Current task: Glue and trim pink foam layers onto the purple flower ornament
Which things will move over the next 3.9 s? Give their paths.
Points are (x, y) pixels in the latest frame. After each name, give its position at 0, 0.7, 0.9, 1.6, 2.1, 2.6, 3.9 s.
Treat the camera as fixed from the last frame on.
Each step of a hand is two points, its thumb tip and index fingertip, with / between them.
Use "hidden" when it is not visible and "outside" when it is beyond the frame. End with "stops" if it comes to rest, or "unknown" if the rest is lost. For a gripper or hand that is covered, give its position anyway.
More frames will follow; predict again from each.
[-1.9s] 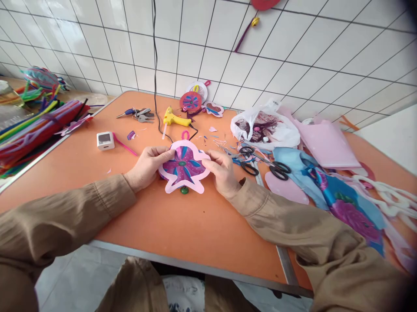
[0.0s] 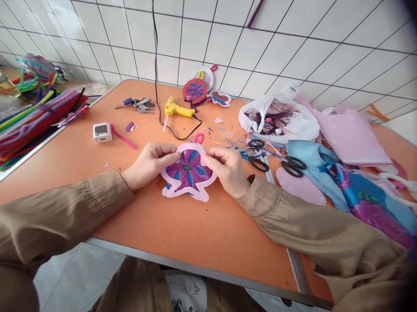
left hand: (184, 154)/(180, 166) (182, 152)/(175, 163) (183, 152)/(176, 164) (187, 152)/(183, 160) (186, 152)/(179, 165) (185, 153)/(176, 166) (193, 161)/(183, 166)

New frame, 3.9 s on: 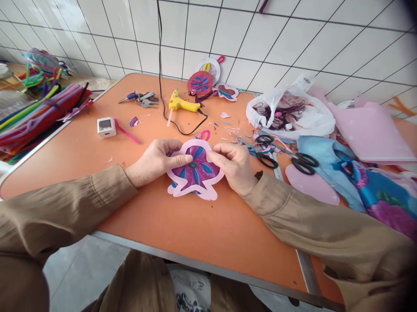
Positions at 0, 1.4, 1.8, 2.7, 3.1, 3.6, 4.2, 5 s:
purple flower ornament with pink foam border: (195, 167) (192, 175) (193, 177) (193, 175) (195, 173) (195, 173) (191, 160) (195, 171)
left hand: (199, 156)/(187, 161) (197, 154)/(183, 165) (198, 156)/(184, 169) (194, 154)/(185, 167) (197, 155)/(190, 167) (195, 155)/(188, 167) (190, 147)/(187, 157) (197, 154)/(189, 165)
right hand: (207, 153)/(213, 164) (206, 154)/(209, 166) (205, 156)/(210, 168) (188, 105)/(185, 103) (190, 113)/(188, 105) (196, 96)/(195, 95) (186, 188)/(178, 197) (200, 149)/(200, 133)

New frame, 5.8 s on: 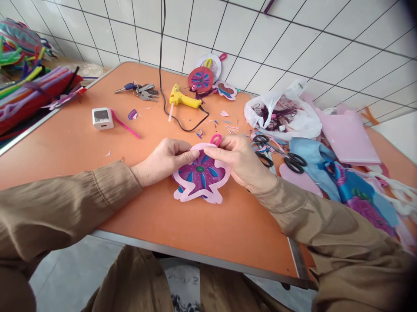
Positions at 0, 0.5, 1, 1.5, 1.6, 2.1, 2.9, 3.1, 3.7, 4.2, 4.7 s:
purple flower ornament with pink foam border: (201, 172) (206, 165) (206, 165) (204, 166) (203, 168) (199, 175) (197, 174) (197, 174) (198, 174) (196, 176) (199, 183)
left hand: (204, 152)/(186, 167) (205, 162)/(195, 148) (195, 155)/(194, 147) (203, 157)/(197, 156) (203, 156)/(195, 160) (205, 158)/(191, 167) (203, 155)/(189, 168) (203, 156)/(191, 168) (208, 158)/(191, 168) (200, 155)/(187, 168) (206, 160)/(183, 170)
right hand: (199, 147)/(208, 155) (207, 141)/(219, 150) (208, 141)/(217, 151) (207, 143)/(214, 150) (205, 144)/(214, 152) (200, 150)/(209, 159) (201, 153)/(204, 157) (201, 151)/(204, 160) (202, 150)/(205, 160) (215, 132)/(211, 148) (192, 108)/(184, 101)

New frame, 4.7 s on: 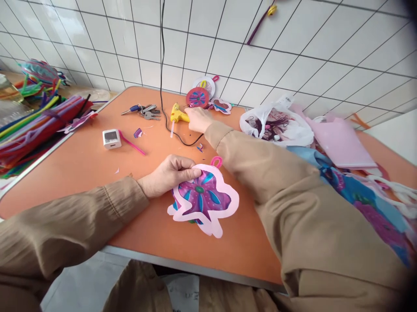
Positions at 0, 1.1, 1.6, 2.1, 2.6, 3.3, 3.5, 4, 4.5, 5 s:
purple flower ornament with pink foam border: (203, 196) (199, 177) (200, 184) (201, 185) (197, 183) (197, 184) (197, 184) (193, 174) stops
yellow hot glue gun: (180, 115) (250, 136) (230, 145) (228, 146) (246, 147) (238, 151) (236, 155) (234, 165) (239, 168) (244, 172)
left hand: (208, 174)/(188, 183) (203, 157)/(188, 169) (206, 165)/(189, 177) (209, 171)/(200, 177) (200, 166)/(190, 176) (197, 167)/(187, 178) (198, 167)/(183, 177) (195, 158)/(189, 168) stops
right hand: (192, 124)/(184, 118) (223, 149)/(218, 150) (207, 163)/(213, 160) (208, 163)/(214, 162) (217, 158)/(214, 162) (214, 163)/(208, 164) (213, 166)/(206, 168) (213, 174)/(209, 168) unknown

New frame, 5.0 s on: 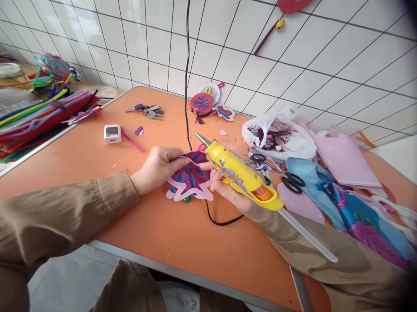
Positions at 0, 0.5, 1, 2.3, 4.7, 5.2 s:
yellow hot glue gun: (239, 176) (238, 169) (246, 167) (229, 158) hidden (228, 178)
left hand: (190, 159)/(184, 170) (191, 154)/(184, 165) (191, 156)/(184, 167) (193, 165)/(193, 146) (186, 157)/(187, 157) (184, 157)/(186, 155)
right hand: (212, 182)/(209, 180) (213, 176)/(209, 174) (215, 174)/(210, 180) (207, 171)/(205, 165) unknown

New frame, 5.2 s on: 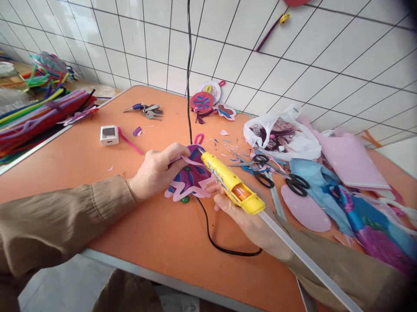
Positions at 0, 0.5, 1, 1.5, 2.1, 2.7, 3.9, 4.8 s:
purple flower ornament with pink foam border: (190, 172) (189, 175) (190, 175) (190, 173) (193, 173) (198, 177) (195, 180) (198, 184)
yellow hot glue gun: (229, 182) (227, 184) (227, 185) (229, 180) (261, 141) (190, 136) (193, 141) (193, 141)
left hand: (183, 159)/(185, 157) (185, 160)/(187, 162) (187, 162)/(187, 162) (184, 160)/(185, 160) (183, 160)/(186, 161) (192, 165)/(191, 153) (197, 169)/(199, 157) (197, 171)/(200, 164)
right hand: (212, 193)/(211, 192) (211, 195)/(209, 195) (210, 195)/(211, 196) (213, 191)/(216, 196) (233, 153)/(229, 159) (199, 144)/(194, 126) (206, 163)/(214, 169) (204, 165)/(211, 159)

